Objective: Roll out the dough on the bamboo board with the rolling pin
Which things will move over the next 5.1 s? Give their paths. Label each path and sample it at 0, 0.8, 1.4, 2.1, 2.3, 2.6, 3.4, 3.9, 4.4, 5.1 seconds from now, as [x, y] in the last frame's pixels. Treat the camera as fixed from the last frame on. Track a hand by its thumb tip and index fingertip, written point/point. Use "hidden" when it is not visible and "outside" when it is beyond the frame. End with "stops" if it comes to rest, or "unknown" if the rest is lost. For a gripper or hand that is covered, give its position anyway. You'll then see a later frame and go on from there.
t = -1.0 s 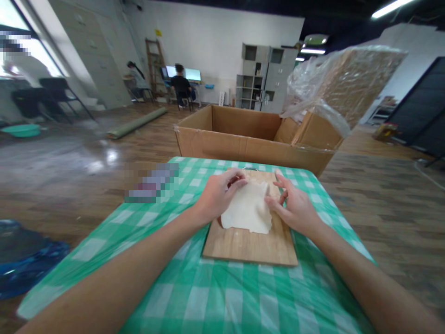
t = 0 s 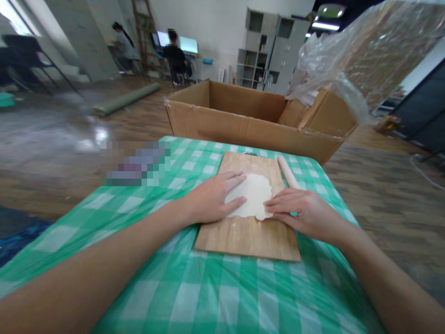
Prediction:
left hand: [245, 200]/[248, 180] [251, 212]/[252, 187] [232, 189]/[237, 175] [231, 187]/[234, 176] [232, 186]/[234, 175] [232, 187]/[230, 180] [231, 189]/[229, 181] [230, 191]/[227, 193] [229, 195]/[225, 200] [230, 191]/[233, 185]
right hand: [271, 215]/[263, 217] [256, 213]/[249, 189] [232, 204]/[235, 179] [230, 203]/[231, 177] [231, 200]/[231, 177] [230, 200]/[229, 180] [229, 199]/[228, 185] [230, 198]/[226, 185] [230, 198]/[224, 183] [238, 194]/[229, 178]

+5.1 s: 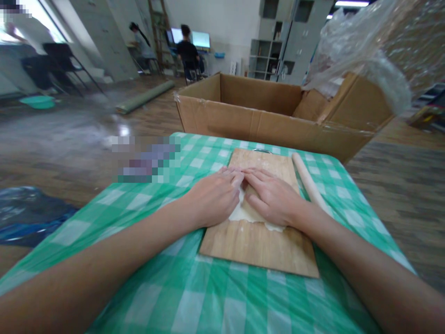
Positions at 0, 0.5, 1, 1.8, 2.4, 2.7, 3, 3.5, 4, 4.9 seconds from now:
left hand: [240, 191]/[243, 185] [236, 195]/[242, 188] [246, 196]/[247, 188] [242, 203]/[246, 187] [246, 209]/[245, 197] [249, 202]/[243, 205] [246, 204]/[242, 203] [253, 198]/[255, 183] [254, 202]/[252, 188] [249, 207]/[253, 190]
right hand: [248, 195]/[238, 177] [247, 197]/[237, 183] [250, 195]/[254, 179] [257, 202]/[249, 186] [255, 204]/[248, 191] [253, 196]/[243, 188] [251, 198]/[248, 178] [255, 196]/[252, 176] [257, 200]/[253, 185] [257, 208]/[251, 193]

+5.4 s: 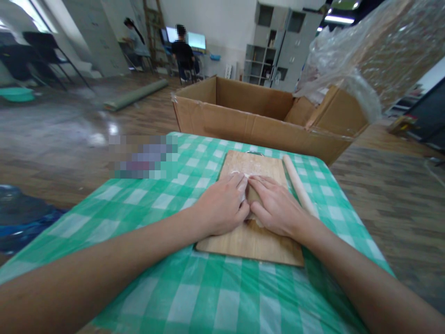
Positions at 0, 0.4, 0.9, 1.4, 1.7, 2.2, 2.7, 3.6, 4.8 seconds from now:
left hand: [248, 201]/[249, 186] [247, 199]/[249, 178] [235, 205]/[239, 191] [252, 200]/[254, 180] [253, 201]/[254, 179] [252, 201]/[253, 178] [251, 202]/[254, 181] [251, 206]/[251, 184] [251, 202]/[252, 179]
right hand: [252, 202]/[247, 181] [251, 197]/[246, 184] [257, 204]/[253, 199] [254, 197]/[253, 179] [253, 196]/[252, 178] [252, 198]/[251, 177] [252, 197]/[250, 180] [253, 199]/[253, 182] [248, 199]/[251, 176]

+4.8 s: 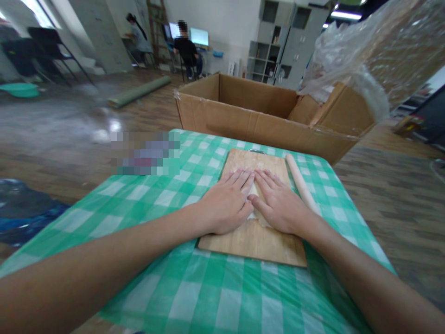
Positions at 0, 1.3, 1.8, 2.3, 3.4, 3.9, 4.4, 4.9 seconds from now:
left hand: [253, 201]/[254, 177] [250, 207]/[249, 179] [250, 208]/[250, 179] [246, 194]/[247, 175] [237, 171]/[242, 166] [238, 174]/[242, 175] [245, 182]/[250, 174] [252, 203]/[251, 176]
right hand: [250, 197]/[254, 174] [253, 191]/[262, 172] [255, 193]/[256, 176] [247, 199]/[250, 176] [217, 222]/[222, 187] [211, 257]/[217, 207] [255, 191]/[249, 171] [250, 206]/[246, 181]

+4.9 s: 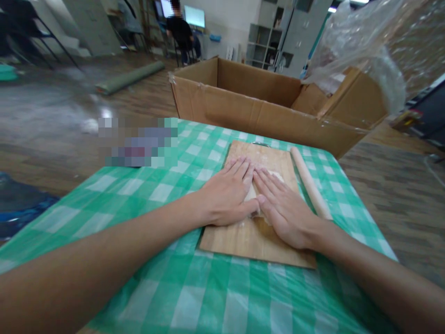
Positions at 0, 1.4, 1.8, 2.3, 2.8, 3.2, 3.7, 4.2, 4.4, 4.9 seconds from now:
flat sheet of white dough: [254, 192] [255, 190] [257, 193] [256, 192] [255, 195] [255, 194] [253, 198] [261, 198] [260, 194] [267, 192]
left hand: [257, 198]/[255, 169] [252, 180]/[249, 160] [252, 179]/[248, 159] [253, 180]/[248, 159] [246, 167]/[250, 169] [240, 165]/[244, 167] [249, 173]/[241, 171] [253, 174]/[250, 166] [261, 165]/[256, 166] [267, 175]/[261, 179]
right hand: [256, 202]/[251, 175] [262, 198]/[272, 173] [276, 256]/[271, 208] [266, 285]/[257, 221] [221, 311]/[221, 225] [279, 170]/[274, 166] [268, 183]/[273, 179] [277, 179]/[274, 168] [282, 173]/[276, 183] [287, 168]/[278, 174]

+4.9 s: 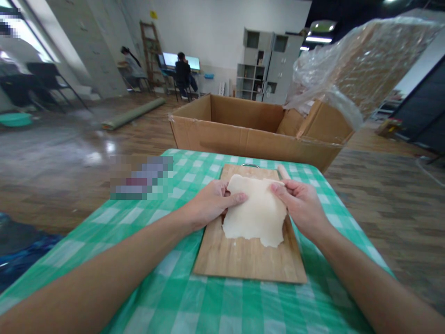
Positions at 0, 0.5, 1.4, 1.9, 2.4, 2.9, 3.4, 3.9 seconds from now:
flat sheet of white dough: [254, 211] [251, 205] [251, 205] [245, 228] [245, 223] [252, 204] [252, 215] [254, 232]
left hand: [252, 196]/[249, 199] [232, 200]/[240, 204] [236, 200]/[240, 185] [244, 210]/[236, 195] [245, 202]/[235, 208] [249, 190]/[246, 190] [248, 191]/[248, 196] [251, 191]/[248, 212]
right hand: [269, 188]/[265, 193] [278, 203]/[259, 205] [266, 207]/[261, 190] [257, 228]/[251, 195] [254, 221]/[260, 183] [267, 193]/[266, 193] [264, 196]/[263, 201] [260, 199]/[259, 210]

